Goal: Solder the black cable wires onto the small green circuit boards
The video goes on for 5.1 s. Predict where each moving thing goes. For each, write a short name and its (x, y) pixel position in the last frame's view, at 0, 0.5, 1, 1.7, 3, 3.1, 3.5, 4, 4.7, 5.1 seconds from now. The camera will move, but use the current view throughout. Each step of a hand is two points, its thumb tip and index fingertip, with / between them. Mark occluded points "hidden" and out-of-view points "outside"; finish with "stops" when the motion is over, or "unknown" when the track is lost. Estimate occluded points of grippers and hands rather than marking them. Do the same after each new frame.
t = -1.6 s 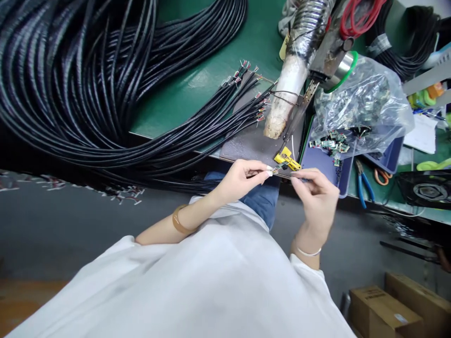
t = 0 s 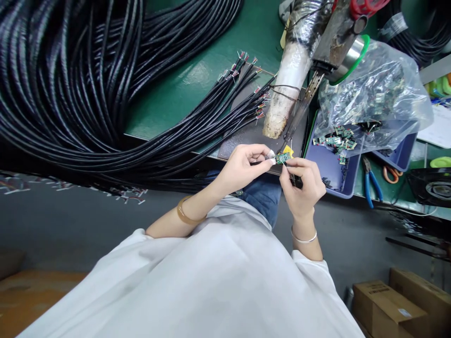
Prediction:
small green circuit board: (283, 159) (284, 153) (281, 155) (284, 158) (285, 156) (283, 159) (278, 184) hidden hidden hidden
black cable with stripped wires: (258, 161) (257, 159) (256, 160) (257, 161) (257, 160) (257, 162) (255, 183) hidden hidden hidden
black cable with stripped wires: hidden hidden hidden hidden hidden hidden hidden (249, 134) (249, 136) (259, 164)
thin silver solder wire: (292, 145) hidden hidden (311, 164) (330, 186) (331, 188) (307, 181) (325, 165) (362, 144) (359, 144)
left hand: (276, 164)/(274, 165) (277, 159)/(273, 158) (275, 161)/(272, 160) (276, 163)/(272, 165) (276, 160)/(272, 161) (274, 163)/(271, 164) (268, 186)/(268, 189) (238, 141)/(243, 138) (243, 144)/(247, 143) (249, 167)/(253, 169)
right hand: (285, 169)/(285, 174) (283, 162)/(282, 164) (282, 168)/(282, 172) (317, 179)/(326, 168) unknown

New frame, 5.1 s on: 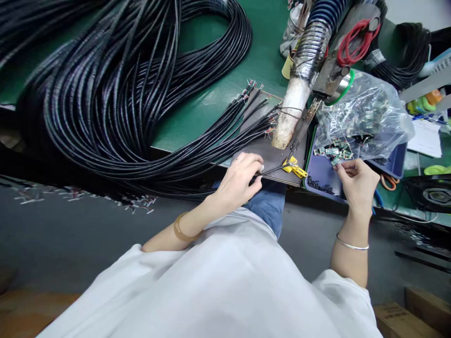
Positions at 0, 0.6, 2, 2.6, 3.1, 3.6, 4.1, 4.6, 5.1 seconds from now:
small green circuit board: (335, 161) (295, 183) (290, 168) (289, 163) (290, 161) (288, 163) (287, 163) (290, 160) (287, 164)
thin silver solder wire: (354, 154) (300, 162) (301, 151) (302, 149) (301, 149) (299, 151) stops
left hand: (258, 175)/(261, 177) (285, 180)/(283, 176) (284, 175)/(276, 173) (283, 164)/(280, 169) (282, 162)/(281, 167) (281, 164)/(278, 170) (279, 165)/(277, 170) (280, 165)/(279, 168) (278, 163)/(274, 169)
right hand: (338, 166)/(340, 168) (304, 186)/(310, 190) (294, 181)/(294, 182) (290, 175)/(290, 179) (288, 175)/(288, 176) (287, 177)/(287, 179) (285, 177)/(286, 180) (288, 171)/(288, 175) (284, 176)/(283, 176)

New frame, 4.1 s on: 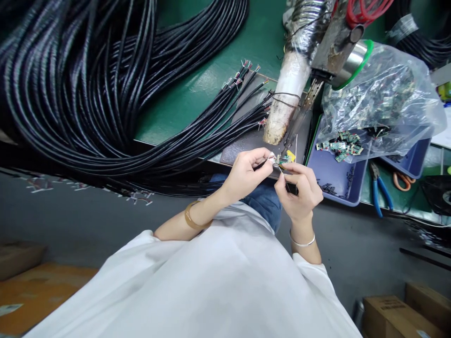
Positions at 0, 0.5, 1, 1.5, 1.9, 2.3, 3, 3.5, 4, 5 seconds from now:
small green circuit board: (283, 161) (286, 157) (283, 161) (278, 161) (281, 161) (286, 161) (285, 158) (286, 158) (286, 164) (282, 174)
black cable with stripped wires: (259, 165) (259, 165) (258, 164) (257, 173) (258, 166) (260, 165) (261, 166) (261, 165) (262, 171) (258, 178)
left hand: (274, 162)/(271, 168) (275, 163)/(274, 165) (273, 160)/(269, 166) (271, 167)/(268, 167) (273, 160)/(268, 162) (277, 157)/(270, 160) (278, 160)/(275, 166) (278, 159)/(276, 165) (275, 166)/(274, 172) (276, 178)/(275, 178)
right hand: (281, 176)/(281, 180) (284, 170)/(283, 174) (280, 174)/(277, 175) (282, 171)/(281, 175) (281, 173)/(279, 176) (283, 175)/(282, 177) (284, 171)/(282, 172) (284, 170)/(282, 171) (289, 177)/(290, 178) (283, 186)/(280, 171)

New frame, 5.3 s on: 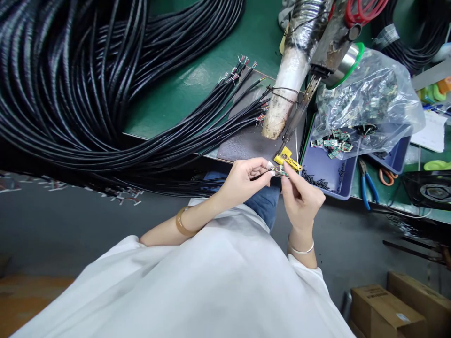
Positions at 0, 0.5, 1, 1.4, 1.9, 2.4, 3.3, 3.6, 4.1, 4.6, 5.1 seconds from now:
small green circuit board: (280, 171) (279, 172) (278, 165) (278, 169) (283, 157) (283, 157) (282, 159) (281, 163) (280, 160) (282, 156) (284, 156)
black cable with stripped wires: (256, 175) (257, 176) (255, 169) (257, 172) (258, 161) (258, 160) (257, 163) (255, 166) (256, 160) (257, 157) (258, 156)
thin silver solder wire: (297, 144) (300, 141) (300, 143) (304, 132) (301, 132) (302, 132) (300, 132) (296, 139) stops
left hand: (274, 174)/(271, 177) (274, 176)/(272, 178) (274, 169)/(268, 170) (273, 171)/(269, 171) (277, 156)/(272, 164) (274, 156)/(271, 164) (273, 161)/(270, 166) (273, 166)/(264, 182) (272, 162)/(270, 171) (273, 159)/(272, 167) (275, 157)/(274, 167)
right hand: (283, 180)/(280, 165) (285, 181)/(281, 168) (278, 184)/(274, 171) (283, 172)/(284, 174) (283, 167)/(283, 169) (282, 167)/(283, 169) (281, 170)/(281, 171) (284, 169)/(284, 171) (282, 168)/(282, 172) (284, 164)/(285, 168) (285, 166)/(284, 169)

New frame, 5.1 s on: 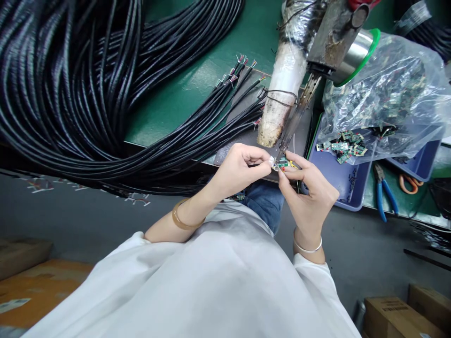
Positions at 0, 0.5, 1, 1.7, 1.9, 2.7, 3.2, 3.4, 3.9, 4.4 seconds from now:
left hand: (273, 165)/(272, 176) (271, 171)/(268, 180) (270, 168)/(270, 177) (271, 168)/(267, 176) (272, 169)/(267, 176) (273, 166)/(266, 172) (272, 171)/(265, 177) (274, 167)/(267, 173) (271, 168)/(264, 174) (269, 170)/(263, 176)
right hand: (284, 175)/(282, 179) (321, 186)/(331, 173) (285, 177)/(284, 180) (283, 177)/(283, 182) (283, 177)/(283, 180) (285, 175)/(284, 179) (287, 177)/(286, 178) stops

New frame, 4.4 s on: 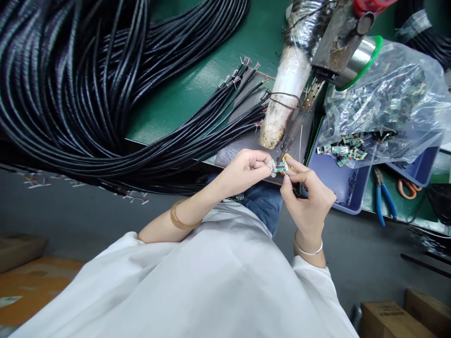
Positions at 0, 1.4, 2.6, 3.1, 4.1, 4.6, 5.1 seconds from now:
small green circuit board: (280, 167) (283, 165) (284, 184) (281, 186) (282, 183) (279, 175) (276, 184)
black cable with stripped wires: (256, 166) (257, 165) (253, 182) (254, 185) (257, 184) (257, 176) (255, 180)
thin silver solder wire: (301, 142) (298, 144) (304, 156) (295, 152) (301, 149) (304, 141) (294, 156)
left hand: (269, 171)/(264, 177) (274, 165)/(269, 176) (275, 186)/(274, 189) (275, 188)/(276, 189) (274, 186)/(272, 188) (268, 175)/(273, 178) (273, 188)/(269, 191)
right hand: (286, 178)/(287, 183) (284, 179)/(285, 185) (298, 191)/(294, 179) (288, 191)/(280, 180) (298, 194)/(303, 191) (281, 184)/(281, 186) (279, 189)/(275, 183)

